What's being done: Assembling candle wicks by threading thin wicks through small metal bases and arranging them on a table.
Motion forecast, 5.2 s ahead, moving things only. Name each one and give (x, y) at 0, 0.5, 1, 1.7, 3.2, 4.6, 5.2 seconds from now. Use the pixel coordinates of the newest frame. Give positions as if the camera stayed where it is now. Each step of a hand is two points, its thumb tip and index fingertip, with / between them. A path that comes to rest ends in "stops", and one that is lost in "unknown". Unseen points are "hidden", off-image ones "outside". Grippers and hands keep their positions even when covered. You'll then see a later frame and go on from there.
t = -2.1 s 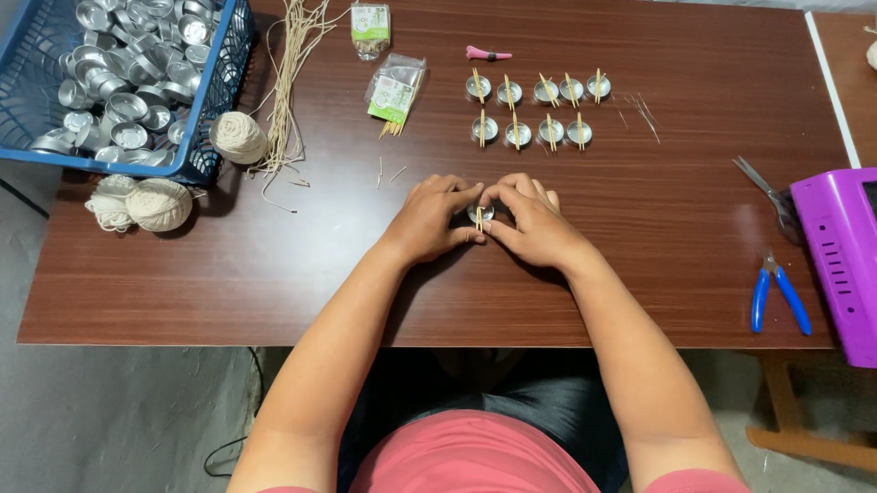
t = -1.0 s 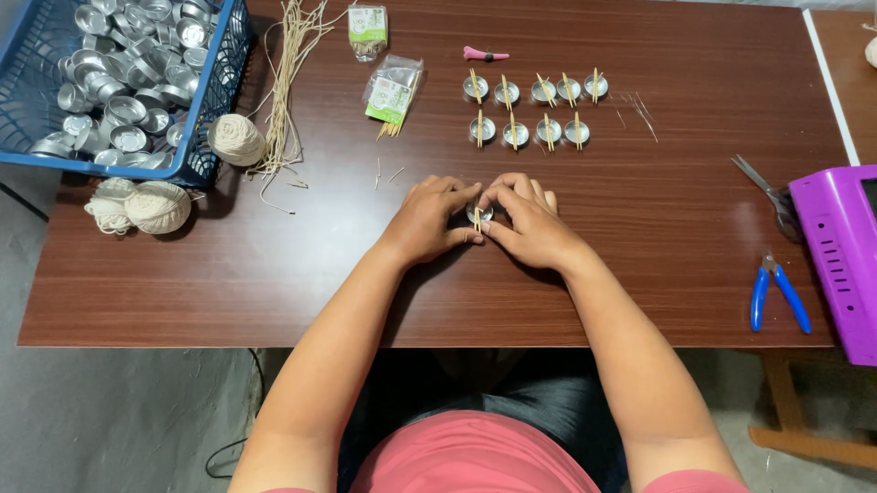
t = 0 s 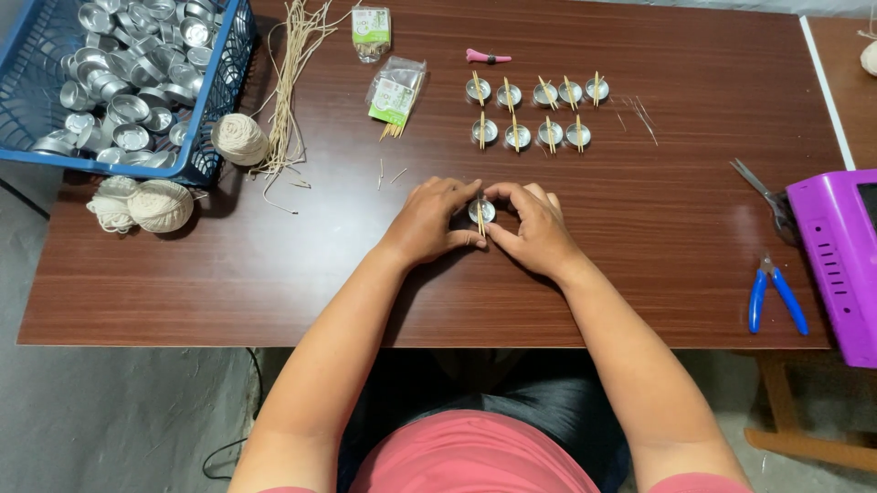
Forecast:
metal tealight cup with wick and toothpick holder: (481, 211) (481, 213) (482, 211) (576, 155) (602, 132) stops
right hand: (487, 230)/(487, 193) (487, 231)/(487, 194) (487, 229)/(487, 193) (578, 173)/(591, 146) (617, 136)/(626, 124) (606, 155)/(614, 146) (598, 161)/(618, 143)

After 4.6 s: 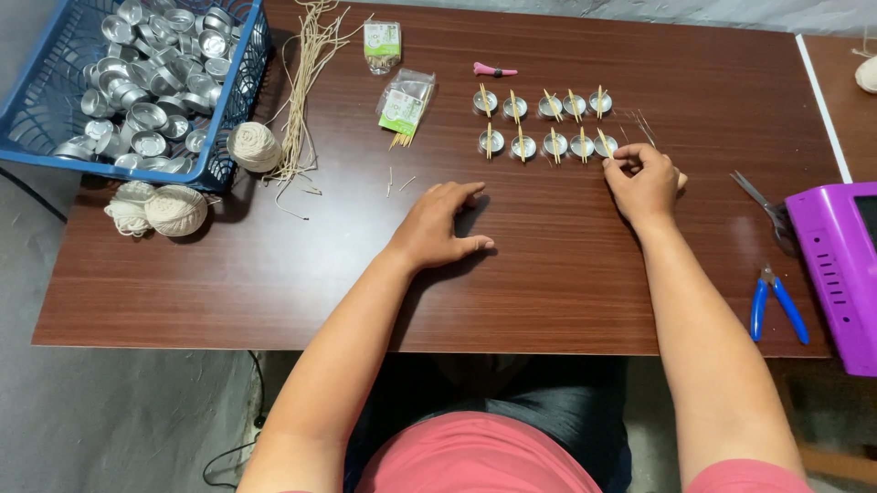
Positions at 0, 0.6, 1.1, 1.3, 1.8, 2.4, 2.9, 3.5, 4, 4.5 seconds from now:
left hand: (488, 248)/(483, 186) (486, 248)/(483, 187) (487, 247)/(483, 187) (487, 247)/(483, 186) (483, 242)/(482, 187) (393, 181)/(386, 173) (398, 167)/(390, 168) (388, 155)/(382, 148) (387, 139)/(381, 138) (359, 132)/(357, 139)
right hand: (608, 164)/(616, 156) (600, 170)/(620, 152) (598, 161)/(621, 129) (600, 159)/(622, 129) (610, 166)/(631, 130) (498, 259)/(494, 243) (506, 250)/(508, 233) (505, 249)/(506, 229) stops

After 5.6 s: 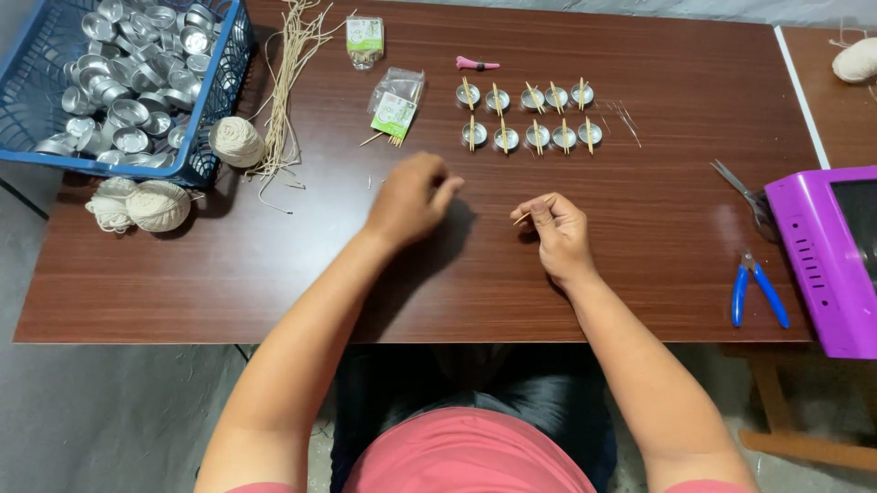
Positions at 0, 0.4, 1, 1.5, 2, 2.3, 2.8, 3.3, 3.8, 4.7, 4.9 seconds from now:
wooden toothpick: (525, 215) (528, 207) (524, 207) (489, 193) (492, 193) (492, 196) stops
wooden toothpick: (371, 138) (374, 135) (363, 135) (484, 197) stops
short thin wire piece: (392, 176) (392, 176) (392, 176) (392, 176) (392, 176) (392, 176) (391, 168) (394, 168) (405, 173) (493, 197) (492, 199)
left hand: (455, 184)/(446, 180) (369, 148)/(364, 142) (352, 148)/(346, 150) (477, 209)/(482, 214) (373, 186)/(370, 174) (384, 178)/(380, 178) (376, 167)/(372, 166) (388, 178)/(386, 181) (387, 180)/(387, 185) (483, 199)/(488, 201) (483, 203)/(487, 204)
right hand: (534, 197)/(521, 208) (520, 202)/(514, 209) (517, 205)/(508, 206) (480, 198)/(478, 196) (484, 198)/(481, 196) (483, 201)/(480, 199) (484, 201)/(481, 199) (481, 205)/(479, 202) (479, 206)/(476, 203) (493, 206)/(498, 194) (493, 203)/(496, 196)

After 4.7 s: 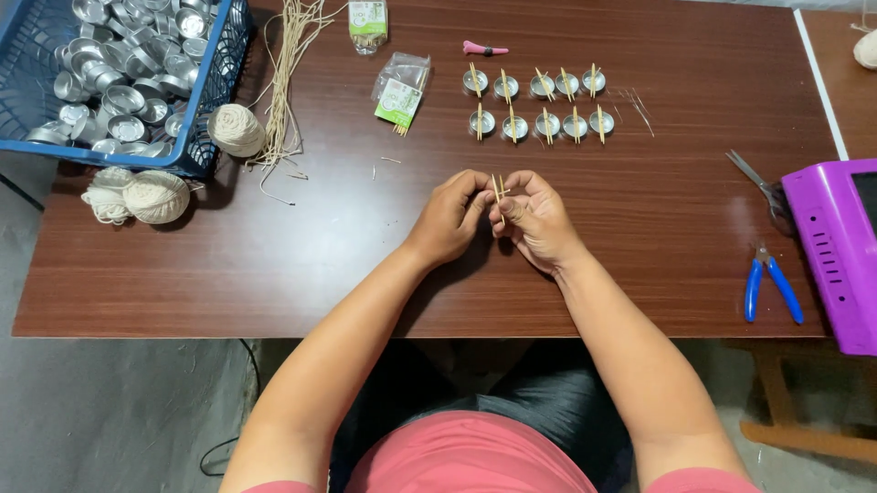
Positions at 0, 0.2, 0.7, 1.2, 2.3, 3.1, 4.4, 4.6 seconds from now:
wooden toothpick: (502, 192) (495, 193) (490, 192) hidden (440, 160) (495, 202) stops
wooden toothpick: (496, 192) (494, 191) (489, 191) hidden (442, 163) (498, 203) stops
short thin wire piece: (503, 192) (502, 193) hidden hidden (479, 221) (510, 197) (497, 206) (494, 207)
left hand: (491, 192)/(496, 194) (491, 197)/(494, 197) (488, 195)/(486, 196) (489, 194)/(488, 194) (446, 161)/(454, 162) (499, 218)/(505, 214) (494, 214)/(496, 215) (493, 213)/(497, 216)
right hand: (500, 199)/(505, 187) (500, 196)/(503, 189) (495, 200)/(492, 190) (489, 203)/(487, 191) (489, 223)/(489, 214) (520, 188)/(513, 191) (501, 200)/(504, 181) (496, 204)/(499, 177)

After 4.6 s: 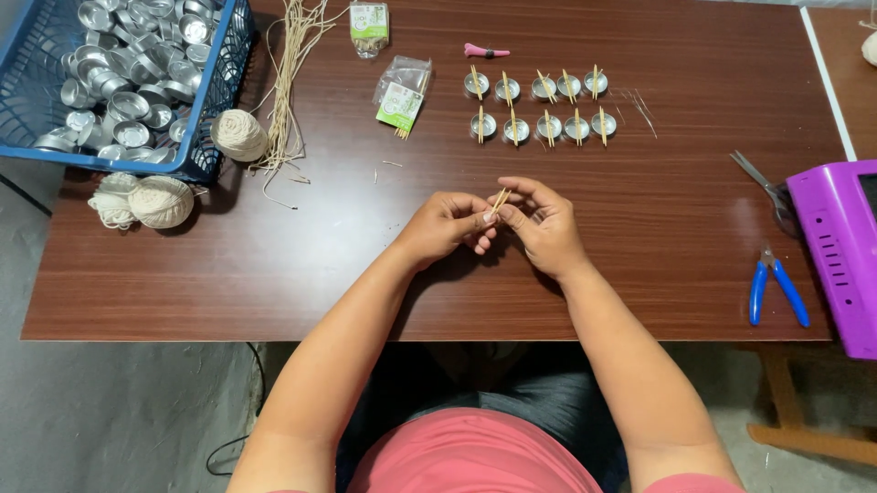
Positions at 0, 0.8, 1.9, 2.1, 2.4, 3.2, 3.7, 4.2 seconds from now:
right hand: (498, 206)/(501, 179) (499, 208)/(494, 211) (498, 205)/(495, 209) (498, 205)/(491, 204) (505, 205)/(498, 182) (663, 114)/(656, 121) (666, 118)/(660, 128) (681, 148)/(668, 136)

